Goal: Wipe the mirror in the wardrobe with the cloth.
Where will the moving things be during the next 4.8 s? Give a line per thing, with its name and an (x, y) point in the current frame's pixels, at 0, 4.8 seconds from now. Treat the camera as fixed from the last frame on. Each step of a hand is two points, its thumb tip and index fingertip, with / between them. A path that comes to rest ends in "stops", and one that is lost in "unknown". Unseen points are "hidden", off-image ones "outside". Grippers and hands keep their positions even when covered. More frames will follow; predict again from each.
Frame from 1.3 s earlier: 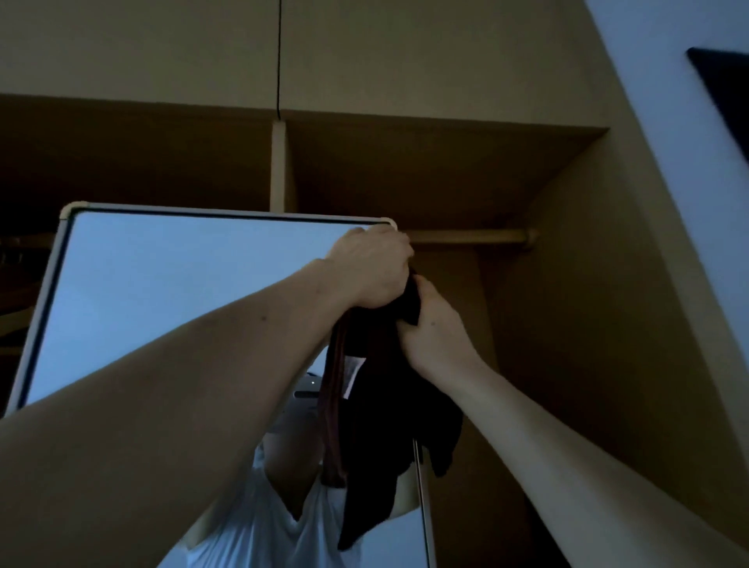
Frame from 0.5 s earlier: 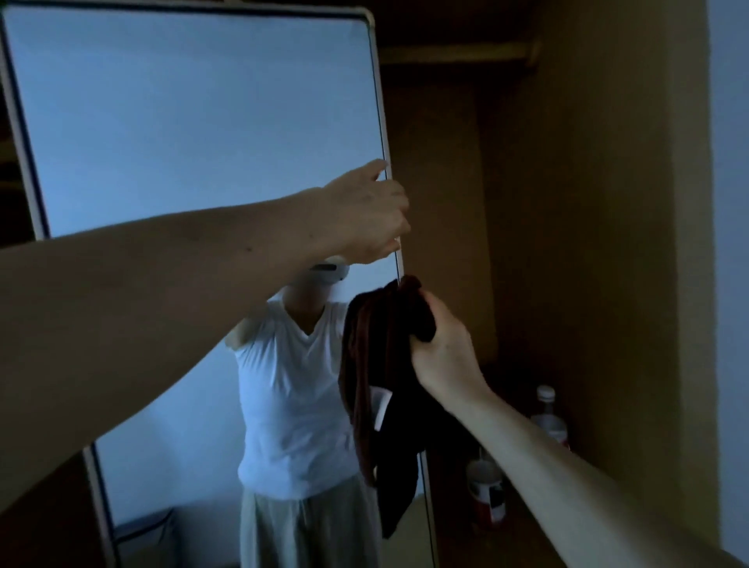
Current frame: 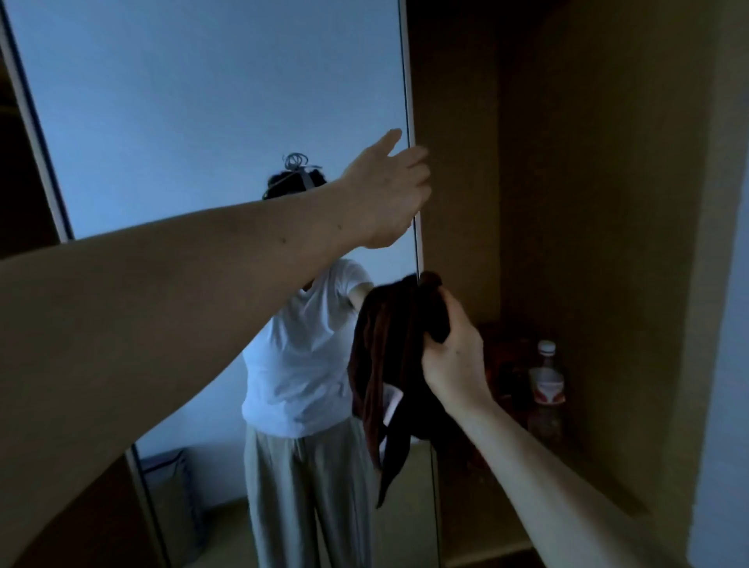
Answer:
dark brown cloth: (394, 369) outside
left hand: (405, 210)/(422, 171) (447, 559)/(450, 530)
right hand: (411, 320)/(416, 283) outside

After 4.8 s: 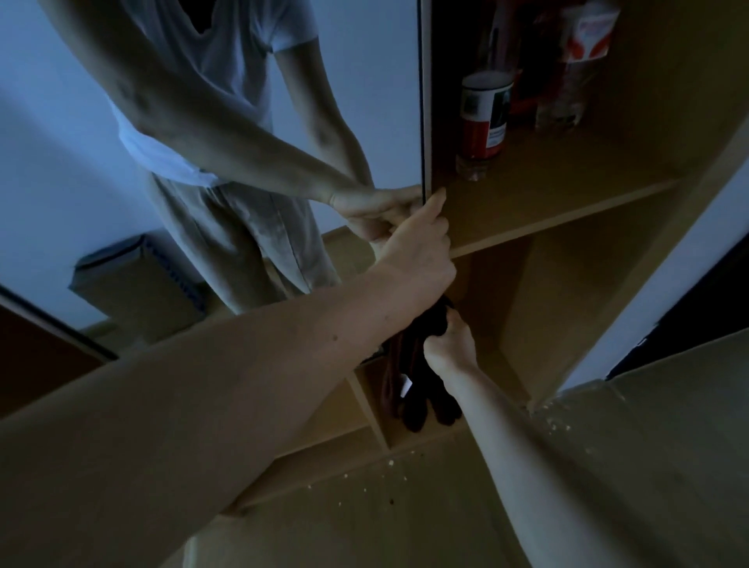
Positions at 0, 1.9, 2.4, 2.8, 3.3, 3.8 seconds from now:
dark brown cloth: (415, 369) (360, 391) (334, 415) (312, 436) (282, 463) (298, 426)
left hand: (434, 251)/(437, 225) (270, 406)/(272, 385) unknown
right hand: (438, 341)/(436, 302) (388, 357)/(384, 349) unknown

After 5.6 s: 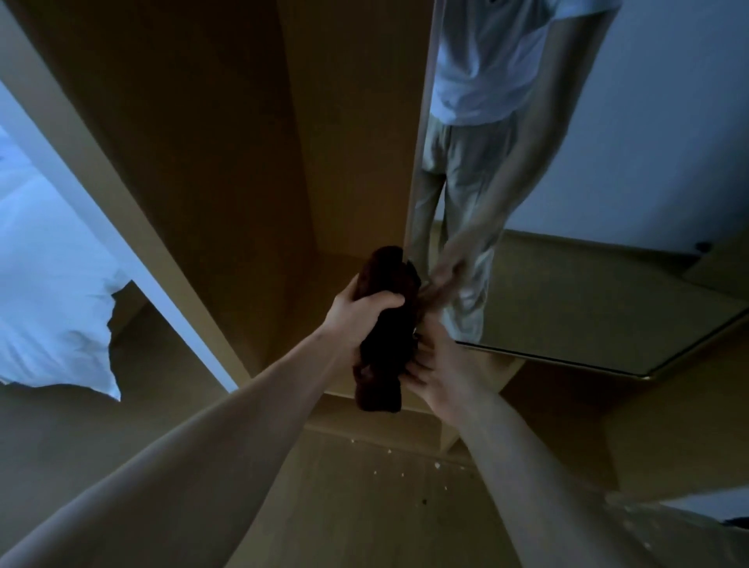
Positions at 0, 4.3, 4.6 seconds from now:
dark brown cloth: (386, 330) hidden (435, 120)
left hand: (410, 295)/(396, 276) (420, 184)/(408, 197) (393, 184)/(401, 174)

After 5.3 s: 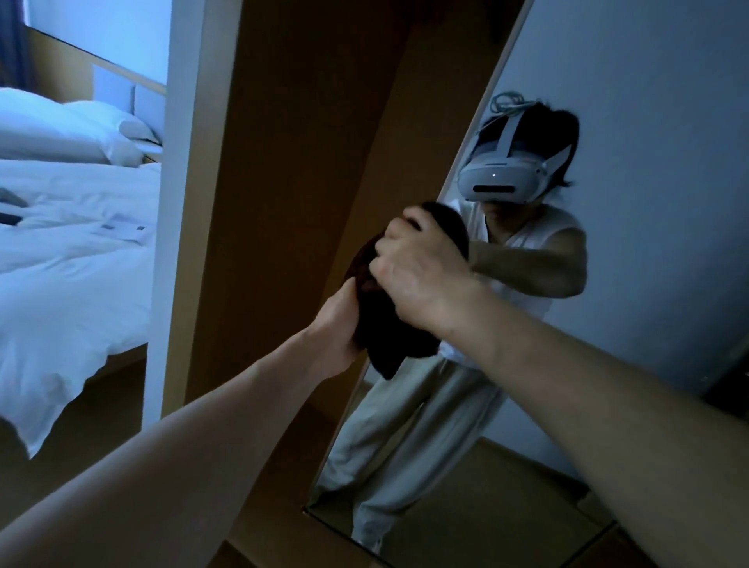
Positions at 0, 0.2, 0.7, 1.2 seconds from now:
dark brown cloth: (392, 307) (393, 300) (408, 273) (475, 111)
left hand: (374, 276)/(400, 285) (372, 277)/(397, 284) (383, 308)/(396, 308) (430, 185)/(443, 193)
right hand: (377, 279)/(377, 270) (394, 270)/(381, 266) (397, 241)/(391, 238) (492, 70)/(463, 56)

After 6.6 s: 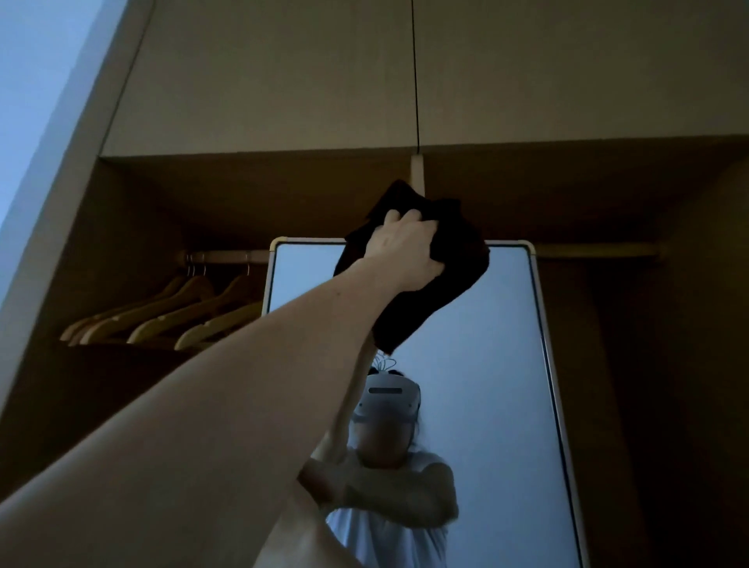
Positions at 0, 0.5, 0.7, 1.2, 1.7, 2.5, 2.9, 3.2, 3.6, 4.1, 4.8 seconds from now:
dark brown cloth: (427, 260) (456, 266) (467, 263) (478, 258) (500, 280) (501, 460) outside (444, 494) (400, 496) outside outside
left hand: (441, 258)/(435, 225) (479, 265)/(466, 233) (489, 268)/(478, 234) (511, 274)/(492, 233) (540, 297)/(527, 256) (567, 527)/(550, 458) outside (466, 515)/(466, 444) (417, 527)/(419, 448) outside outside

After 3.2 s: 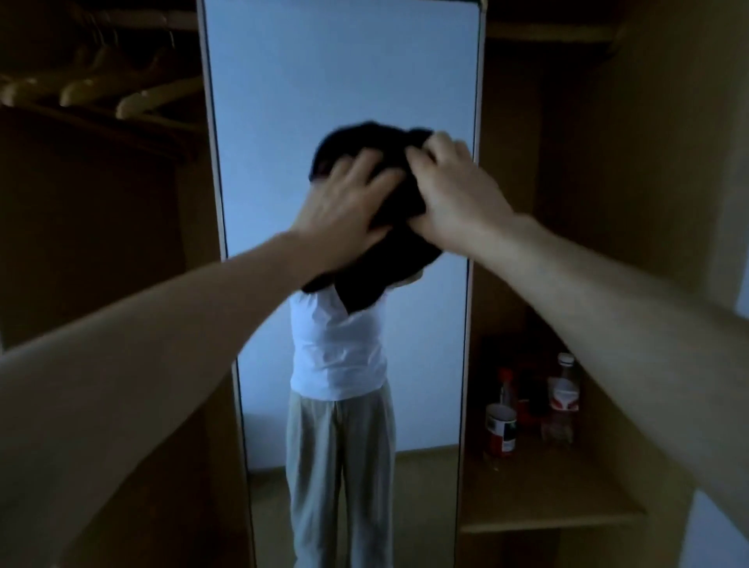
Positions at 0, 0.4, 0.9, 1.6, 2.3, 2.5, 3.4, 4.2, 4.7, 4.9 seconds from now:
dark brown cloth: (377, 211) (347, 228) (363, 330) (370, 444) (331, 308) (345, 376) (415, 327) (364, 329) (277, 303) (274, 348)
left hand: (391, 221)/(396, 176) (359, 245)/(362, 195) (378, 344)/(394, 307) (379, 439)/(397, 409) (331, 318)/(341, 286) (340, 407)/(353, 377) (427, 341)/(445, 307) (359, 333)/(377, 306) (287, 321)/(286, 285) (284, 369)/(287, 331)
right hand: (413, 205)/(410, 154) (384, 241)/(384, 193) (397, 353)/(405, 302) (403, 436)/(405, 411) (365, 323)/(361, 281) (373, 402)/(375, 363) (438, 354)/(457, 302) (384, 337)/(403, 293) (307, 310)/(300, 269) (300, 360)/(297, 322)

